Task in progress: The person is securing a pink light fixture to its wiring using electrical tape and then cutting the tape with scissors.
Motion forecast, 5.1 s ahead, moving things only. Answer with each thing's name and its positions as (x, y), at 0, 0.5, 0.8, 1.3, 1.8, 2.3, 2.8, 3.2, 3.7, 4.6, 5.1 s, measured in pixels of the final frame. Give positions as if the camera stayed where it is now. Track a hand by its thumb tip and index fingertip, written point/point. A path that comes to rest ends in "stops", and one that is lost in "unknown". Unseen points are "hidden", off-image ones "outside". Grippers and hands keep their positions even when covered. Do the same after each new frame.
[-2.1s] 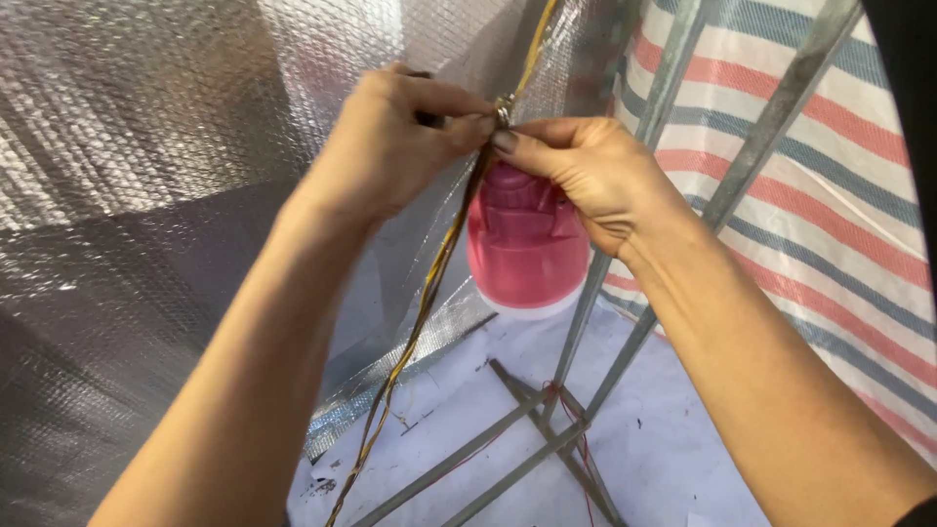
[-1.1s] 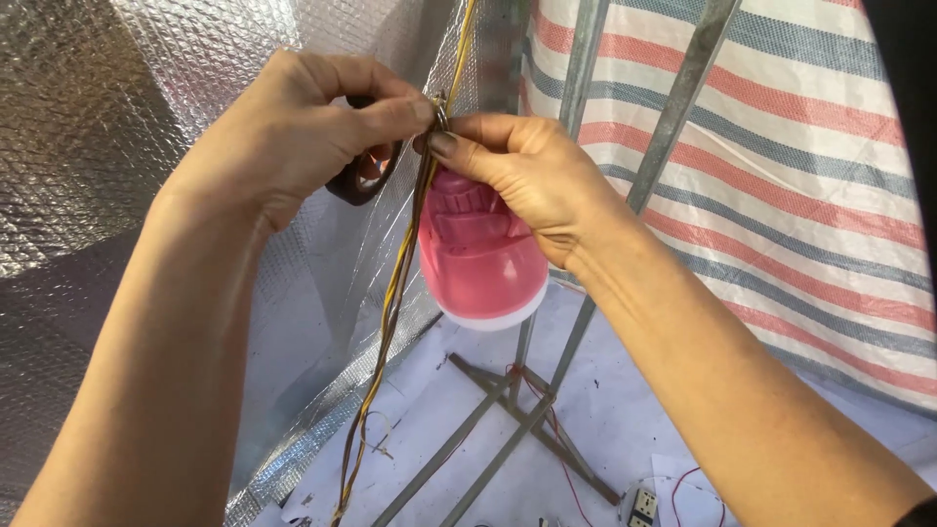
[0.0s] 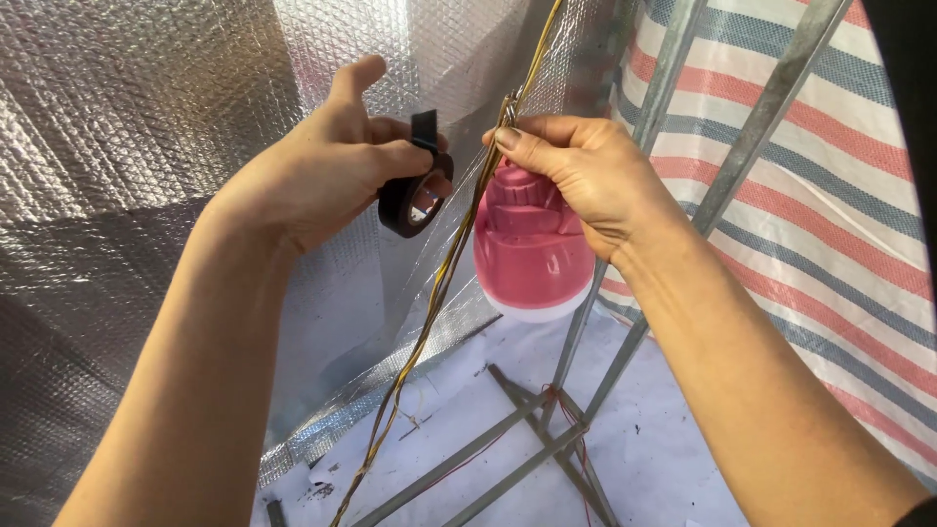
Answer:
black electrical tape roll: (416, 192) (444, 152) (460, 141) (437, 149) (417, 161) (385, 179) (381, 144) (417, 142) (394, 135) (398, 124) (393, 123)
pink light bulb fixture: (533, 244) (522, 244) (527, 247) (523, 245) (517, 249) (515, 252) (517, 249) (518, 252) (516, 252) stops
twisted yellow and brown wire: (451, 259) (440, 259) (445, 258) (438, 258) (435, 259) (431, 262) (433, 262) (431, 260) stops
left hand: (412, 147)/(373, 59) (432, 184)/outside (454, 175)/outside (433, 177)/(455, 151) (420, 181)/(434, 165) (437, 145)/(438, 146) (422, 124)/(430, 116) (448, 124)/(464, 116) (452, 117)/(469, 109) (456, 101)/(475, 107) (457, 107)/(471, 114)
right hand: (506, 143)/(497, 129) (494, 143)/(484, 127) (496, 146)/(487, 136) (492, 141)/(487, 135) (488, 143)/(484, 143) (488, 146)/(480, 143) (487, 142)/(484, 136) (490, 140)/(484, 133) (482, 141)/(478, 138) (480, 140)/(478, 138) (482, 140)/(490, 127)

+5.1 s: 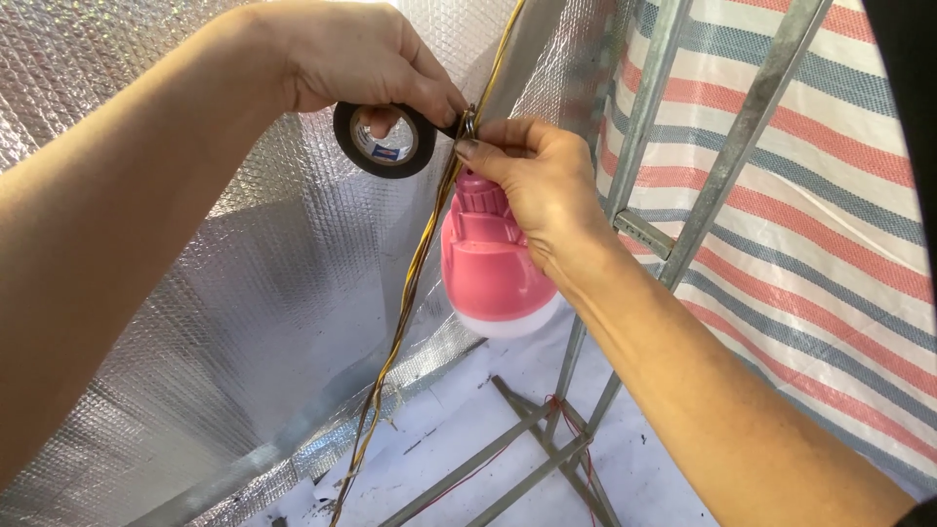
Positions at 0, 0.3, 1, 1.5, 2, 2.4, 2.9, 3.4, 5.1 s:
black electrical tape roll: (384, 135) (388, 132) (393, 131) (394, 132) (397, 129) (398, 128) (412, 121) (438, 106) (556, 99)
twisted yellow and brown wire: (416, 263) (416, 264) (423, 245) (430, 236) (422, 250) (424, 253) (430, 254) (428, 257) (434, 241)
left hand: (444, 119)/(459, 125) (445, 114)/(458, 121) (449, 104)/(464, 116) (452, 99)/(460, 112) (457, 106)/(455, 127) (466, 98)/(456, 123) (398, 134)/(399, 129) (416, 130)/(424, 102) (544, 83)/(552, 57)

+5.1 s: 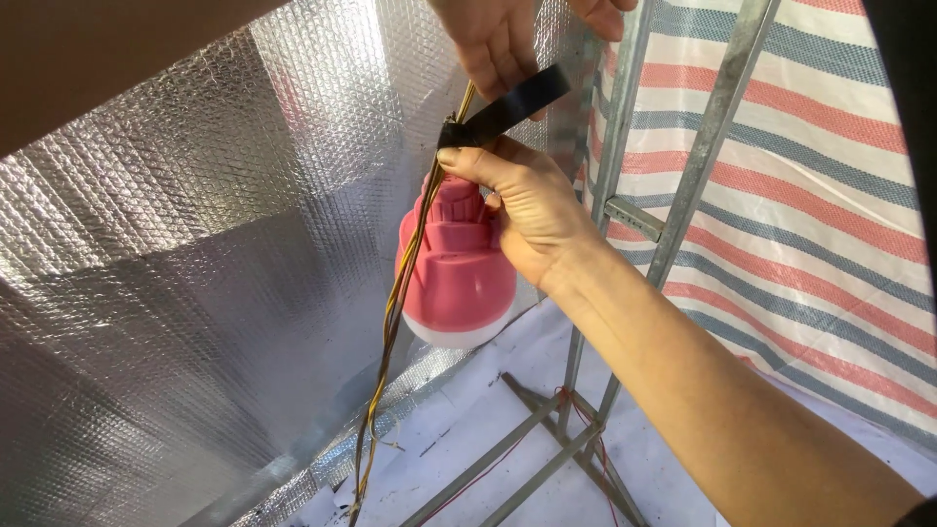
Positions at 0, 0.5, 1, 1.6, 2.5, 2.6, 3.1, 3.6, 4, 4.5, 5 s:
black electrical tape roll: (517, 102) (521, 110) (527, 119) (530, 116) (529, 137) (529, 137) (531, 122) (523, 127) (515, 130) (507, 125) (484, 122)
pink light bulb fixture: (457, 266) (457, 273) (464, 271) (463, 277) (474, 277) (470, 277) (466, 277) (474, 273) (474, 270) (477, 264) (476, 274)
twisted yellow and brown wire: (407, 263) (415, 268) (422, 268) (420, 277) (416, 277) (412, 277) (407, 277) (415, 276) (419, 277) (426, 277) (431, 283)
right hand: (438, 159)/(457, 147) (448, 153)/(461, 146) (453, 151)/(466, 150) (461, 162)/(457, 152) (466, 170)/(464, 154) (460, 175)/(458, 157) (487, 130)/(458, 132) (501, 128)/(483, 124) (504, 122)/(477, 135) (499, 109)/(473, 128) (476, 118)/(434, 156)

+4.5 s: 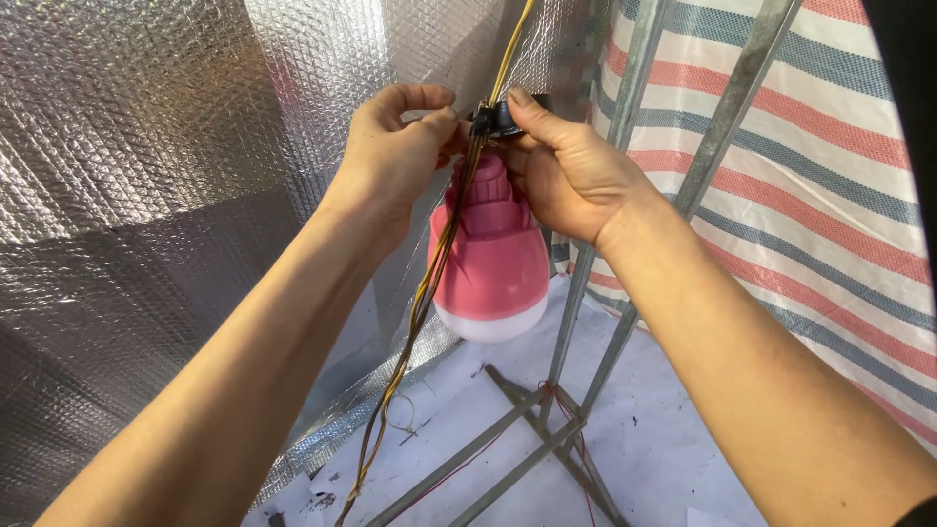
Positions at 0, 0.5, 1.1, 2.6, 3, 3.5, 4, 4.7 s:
black electrical tape roll: (523, 114) (499, 110) (482, 125) (430, 145) (433, 126) (431, 134) (428, 150) (501, 170)
pink light bulb fixture: (488, 252) (486, 261) (496, 273) (488, 238) (488, 238) (485, 240) (487, 244) (535, 254)
twisted yellow and brown wire: (436, 263) (442, 269) (453, 273) (441, 265) (441, 261) (437, 265) (436, 270) (518, 59)
left hand: (445, 113)/(452, 100) (459, 120)/(487, 99) (458, 150)/(489, 108) (447, 135)/(450, 82) (449, 137)/(423, 131) (441, 156)/(407, 143) (457, 155)/(405, 163) (508, 220)/(492, 199)
right hand: (518, 96)/(489, 115) (494, 105)/(448, 143) (507, 101)/(456, 162) (463, 167)/(474, 132) (465, 155)/(468, 144) (462, 160)/(470, 147) (464, 163)/(468, 146) (495, 167)/(490, 132)

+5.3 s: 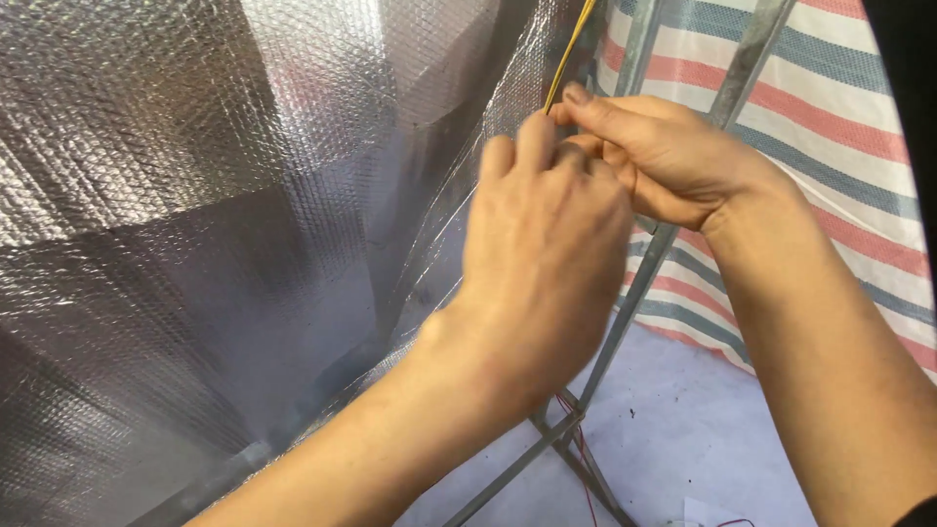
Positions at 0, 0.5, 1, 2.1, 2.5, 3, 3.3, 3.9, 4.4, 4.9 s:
black electrical tape roll: (578, 149) (619, 206) (610, 193) (629, 154) (607, 125) (576, 78) (563, 77) (521, 105) (515, 104) (505, 116)
twisted yellow and brown wire: (567, 59) (575, 57) (491, 267) (494, 263) (491, 258) (482, 249) (471, 246) (472, 246) (481, 248) (488, 250)
left hand: (591, 217)/(591, 204) (605, 174)/(598, 158) (535, 155)/(550, 124) (535, 153)/(555, 143) (532, 152)/(551, 136) (529, 107)/(540, 127) (505, 64)/(523, 114) (523, 101)/(508, 124) (514, 99)/(505, 133) (514, 113)/(512, 122)
right hand: (576, 109)/(545, 125) (590, 171)/(541, 146) (590, 146)/(555, 122) (616, 107)/(596, 99) (599, 78)/(590, 82) (603, 14)/(581, 29) (588, 14)/(567, 24) (532, 115)/(552, 123) (508, 142)/(536, 138) (520, 151)/(533, 142)

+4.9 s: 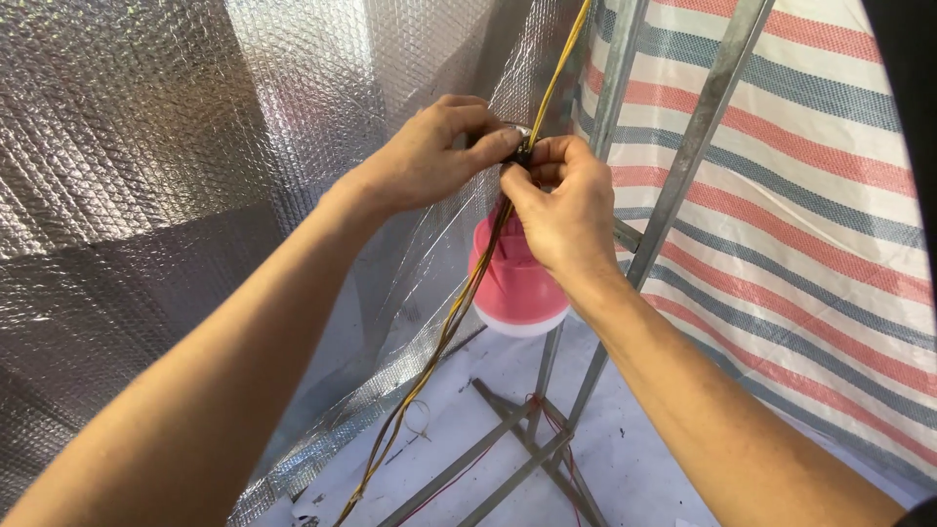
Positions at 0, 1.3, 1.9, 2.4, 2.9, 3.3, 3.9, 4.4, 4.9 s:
black electrical tape roll: (498, 139) (471, 184) (479, 211) (462, 207) (421, 178) (387, 180) (427, 200) (484, 175) (517, 172)
pink light bulb fixture: (518, 269) (522, 264) (524, 269) (516, 259) (488, 262) (460, 256) (487, 269) (503, 274) (511, 277)
twisted yellow and brown wire: (479, 271) (473, 286) (449, 338) (429, 340) (422, 313) (401, 319) (433, 310) (452, 300) (464, 313)
left hand: (507, 137)/(504, 144) (505, 191)/(457, 215) (513, 209)/(474, 235) (492, 225)/(455, 224) (445, 189)/(430, 179) (418, 176)/(400, 174) (438, 195)/(437, 177) (495, 185)/(481, 174) (515, 177)/(508, 170)
right hand: (512, 174)/(525, 165) (522, 170)/(506, 152) (517, 174)/(504, 162) (553, 160)/(534, 140) (500, 194)/(472, 163) (475, 169)/(454, 145) (488, 177)/(472, 159) (510, 172)/(496, 150) (530, 164)/(510, 155)

